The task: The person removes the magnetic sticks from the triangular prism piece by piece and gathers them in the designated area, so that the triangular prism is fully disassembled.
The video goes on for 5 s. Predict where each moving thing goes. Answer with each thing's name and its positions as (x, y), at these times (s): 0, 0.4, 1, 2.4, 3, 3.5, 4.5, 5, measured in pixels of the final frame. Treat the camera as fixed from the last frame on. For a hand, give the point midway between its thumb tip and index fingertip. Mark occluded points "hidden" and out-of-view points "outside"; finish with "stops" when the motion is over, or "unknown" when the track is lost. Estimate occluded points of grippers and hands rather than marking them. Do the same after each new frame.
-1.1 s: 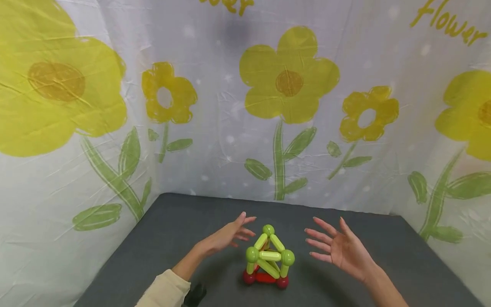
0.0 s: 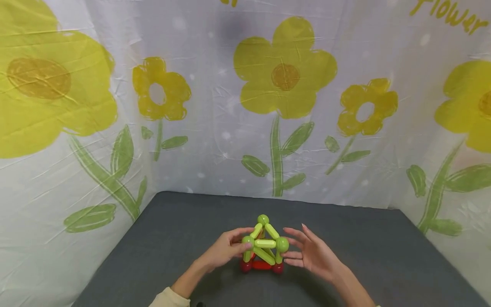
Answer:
green magnetic ball: (282, 245) (280, 236) (280, 236) (280, 235) (280, 235) (281, 236) (298, 224) (306, 222)
right hand: (286, 226) (279, 224) (273, 233) (271, 232) (272, 229) (275, 228) (293, 220) (300, 217)

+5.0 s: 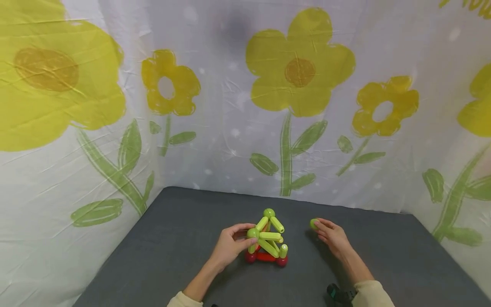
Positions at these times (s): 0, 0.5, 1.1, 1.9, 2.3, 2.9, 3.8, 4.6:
right hand: (309, 218) (308, 214) (308, 212) (312, 209) (317, 209) (307, 215) (278, 243) (279, 243)

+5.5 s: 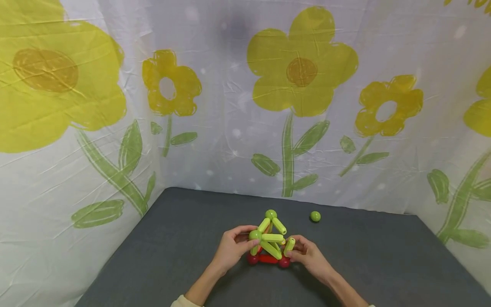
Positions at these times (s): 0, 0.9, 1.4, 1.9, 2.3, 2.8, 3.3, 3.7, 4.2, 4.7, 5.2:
light green magnetic stick: (289, 246) (302, 238) (316, 231) (320, 225) stops
right hand: (279, 245) (297, 230) (312, 226) (317, 221) (319, 222) (321, 223) (322, 223) (321, 221) (303, 221) (287, 219) (276, 217)

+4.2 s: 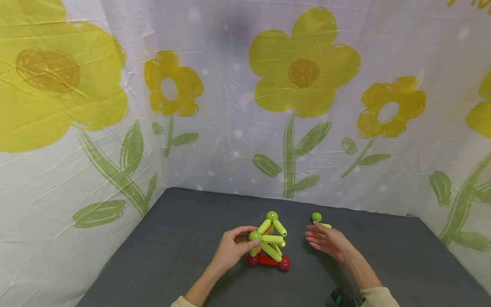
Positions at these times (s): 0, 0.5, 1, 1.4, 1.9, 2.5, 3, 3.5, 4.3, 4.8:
light green magnetic stick: (280, 228) (280, 228) (280, 228) (280, 228) (280, 229) (282, 230) (284, 230) (287, 233) (303, 231) (318, 226)
right hand: (304, 223) (288, 220) (277, 218) (273, 219) (270, 222) (271, 224) (272, 224) (273, 224) (296, 222) (315, 222)

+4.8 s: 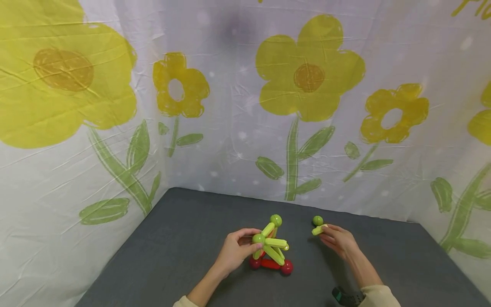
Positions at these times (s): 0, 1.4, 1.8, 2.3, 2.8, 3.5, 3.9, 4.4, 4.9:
right hand: (317, 225) (324, 234) (326, 234) (327, 234) (325, 229) (299, 222) (288, 223) (272, 230) (263, 240)

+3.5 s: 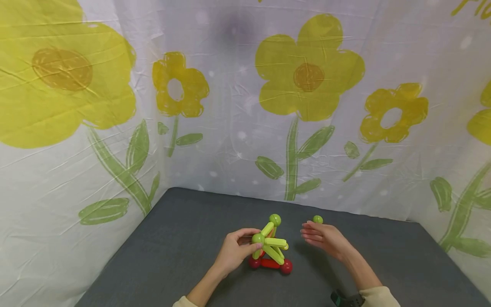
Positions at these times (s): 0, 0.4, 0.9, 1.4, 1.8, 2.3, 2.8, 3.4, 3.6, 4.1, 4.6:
light green magnetic stick: (276, 242) (276, 242) (276, 242) (275, 241) (275, 241) (276, 242) (289, 224) (312, 227) (317, 231) (326, 236) (326, 238)
right hand: (298, 222) (288, 223) (272, 230) (263, 239) (261, 241) (262, 240) (277, 214) (305, 218) (311, 224) (323, 231) (325, 233)

